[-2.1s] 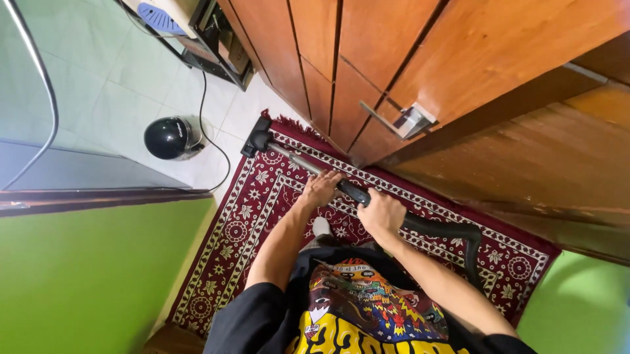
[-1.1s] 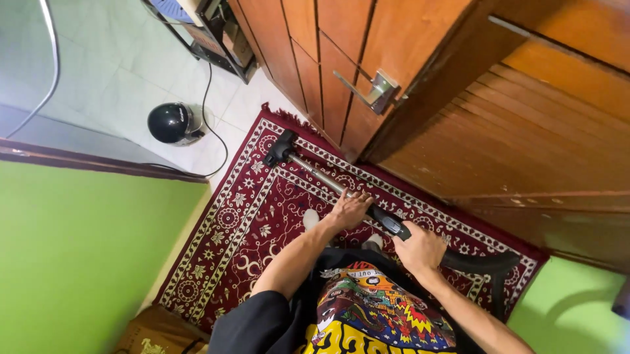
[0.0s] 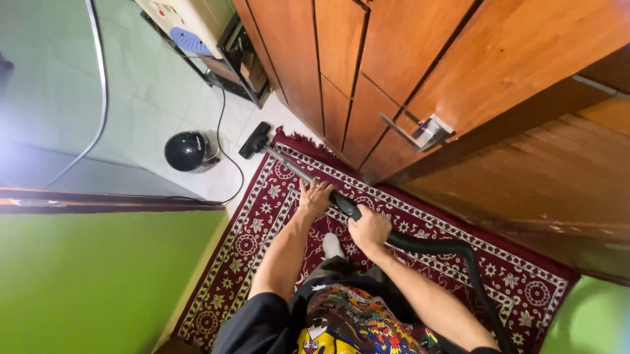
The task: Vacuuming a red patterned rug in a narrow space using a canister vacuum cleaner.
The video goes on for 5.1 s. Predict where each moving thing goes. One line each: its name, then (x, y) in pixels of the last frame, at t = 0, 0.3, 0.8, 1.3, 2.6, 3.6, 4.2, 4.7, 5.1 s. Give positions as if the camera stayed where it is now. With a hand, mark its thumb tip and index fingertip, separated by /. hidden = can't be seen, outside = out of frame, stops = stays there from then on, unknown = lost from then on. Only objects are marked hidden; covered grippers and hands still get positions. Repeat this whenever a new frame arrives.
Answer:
vacuum cleaner wand with black floor head and hose: (309, 180) (322, 182) (379, 220) (372, 211) (386, 216) (330, 174) (385, 229) (354, 227) (321, 212)
left hand: (333, 205)/(334, 190) (357, 214)/(359, 196) (415, 254)/(417, 234) (401, 241)/(404, 221) (425, 249)/(425, 229) (358, 194)/(356, 179) (421, 257)/(419, 235) (385, 256)/(386, 237) (353, 237)/(352, 223)
right hand: (350, 220)/(355, 210) (385, 235)/(390, 222) (447, 279)/(450, 265) (427, 264)/(431, 250) (455, 268)/(459, 254) (384, 203)/(386, 191) (458, 275)/(456, 261) (411, 273)/(412, 259) (377, 251)/(378, 241)

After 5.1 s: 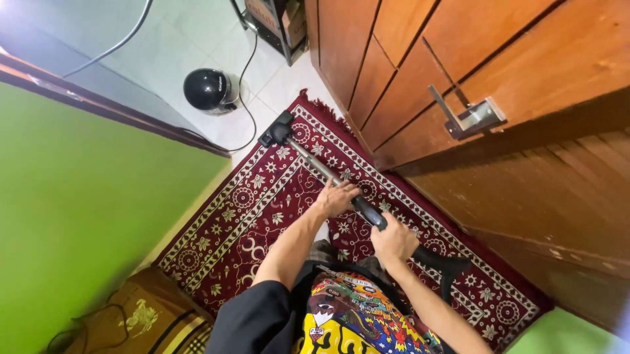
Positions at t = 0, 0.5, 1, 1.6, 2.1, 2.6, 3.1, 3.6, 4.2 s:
vacuum cleaner wand with black floor head and hose: (332, 177) (359, 205) (415, 265) (356, 220) (315, 188) (337, 224) (319, 214) (300, 199) (354, 245)
left hand: (356, 209)/(359, 196) (389, 241)/(393, 220) (454, 305)/(448, 283) (383, 256)/(383, 238) (338, 219)/(342, 204) (371, 255)/(374, 240) (344, 241)/(349, 226) (321, 221)/(327, 208) (391, 273)/(391, 254)
right hand: (377, 229)/(381, 219) (412, 263)/(418, 250) (487, 330)/(487, 318) (406, 278)/(409, 266) (358, 241)/(363, 230) (401, 283)/(402, 270) (370, 267)/(372, 253) (340, 244)/(343, 235) (425, 301)/(425, 291)

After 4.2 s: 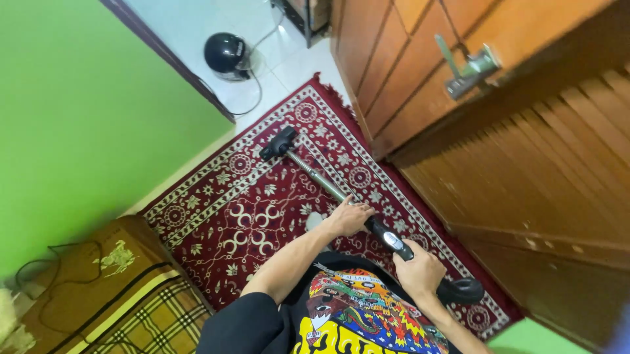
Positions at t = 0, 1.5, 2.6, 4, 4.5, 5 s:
vacuum cleaner wand with black floor head and hose: (341, 197) (376, 223) (326, 141) (303, 153) (303, 137) (312, 150)
left hand: (371, 230)/(375, 214) (396, 262)/(404, 250) (345, 174)/(356, 160) (315, 193)/(326, 176) (307, 172)/(323, 156) (321, 188)/(334, 174)
right hand: (399, 253)/(401, 245) (417, 295)/(420, 295) (357, 180)/(362, 183) (316, 206)/(326, 206) (315, 184)/(325, 183) (332, 205)/(339, 202)

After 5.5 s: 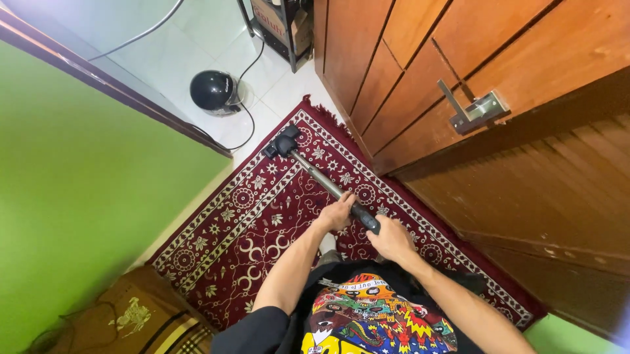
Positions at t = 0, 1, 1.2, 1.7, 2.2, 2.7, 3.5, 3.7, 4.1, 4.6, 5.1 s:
vacuum cleaner wand with black floor head and hose: (333, 189) (404, 230) (423, 239) (394, 216) (354, 171) (359, 172) (401, 222) (397, 210) (362, 175) (335, 160) (333, 167)
left hand: (346, 222)/(357, 202) (427, 261)/(432, 248) (444, 273)/(454, 264) (412, 244)/(423, 235) (365, 203)/(376, 191) (370, 202)/(382, 191) (413, 248)/(422, 240) (411, 239)/(419, 229) (377, 208)/(384, 193) (349, 195)/(356, 181) (343, 198)/(351, 190)
right hand: (368, 237)/(373, 232) (462, 291)/(465, 283) (481, 304)/(486, 302) (438, 278)/(443, 275) (381, 218)/(388, 216) (395, 226)/(403, 226) (443, 280)/(450, 275) (439, 267)/(445, 265) (397, 225)/(402, 226) (359, 204)/(369, 206) (346, 219)/(364, 219)

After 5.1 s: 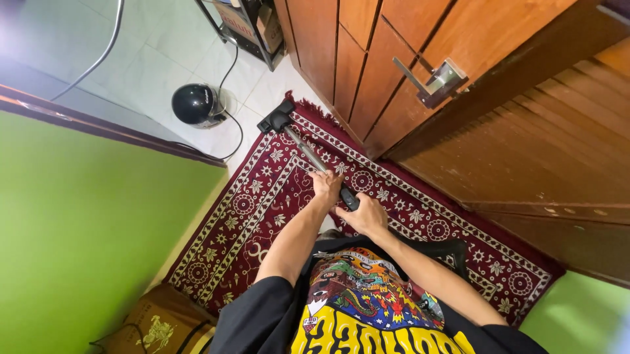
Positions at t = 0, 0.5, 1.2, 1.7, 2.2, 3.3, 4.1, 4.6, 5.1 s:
vacuum cleaner wand with black floor head and hose: (316, 161) (344, 175) (415, 229) (417, 225) (395, 208) (311, 167) (392, 289) outside (389, 337)
left hand: (333, 190)/(340, 181) (360, 192)/(361, 183) (442, 265)/(445, 246) (441, 261)/(445, 244) (416, 239)/(424, 227) (330, 198)/(338, 183) (416, 324)/(422, 299) outside outside
right hand: (332, 211)/(352, 208) (374, 224)/(390, 219) (473, 293)/(472, 281) (466, 286)/(472, 286) (442, 263)/(450, 266) (336, 221)/(348, 216) outside outside outside

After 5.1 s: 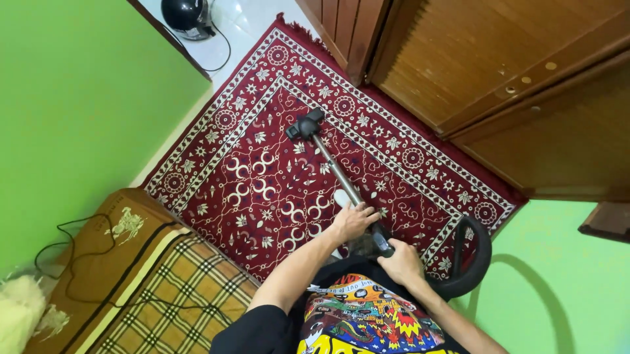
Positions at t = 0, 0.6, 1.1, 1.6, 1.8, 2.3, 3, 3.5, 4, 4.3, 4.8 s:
vacuum cleaner wand with black floor head and hose: (346, 185) (339, 102) (337, 110) (365, 156) (373, 170) (357, 155) (309, 77) (274, 49) (274, 45) (292, 54) (377, 76)
left hand: (365, 224)/(379, 215) (357, 136)/(368, 118) (358, 151)/(364, 132) (401, 195)/(406, 178) (405, 203)/(410, 181) (388, 186)/(395, 166) (339, 106)/(344, 89) (310, 77)/(311, 62) (312, 71)/(313, 59) (329, 85)/(325, 74) (396, 108)/(399, 96)
right hand: (381, 262)/(383, 254) (380, 145)/(382, 143) (367, 170)/(373, 165) (422, 217)/(423, 213) (424, 224)/(433, 221) (406, 203)/(415, 202) (356, 108)/(364, 107) (320, 71)/(328, 70) (324, 75)/(331, 75) (340, 83)/(346, 82) (443, 102)/(447, 103)

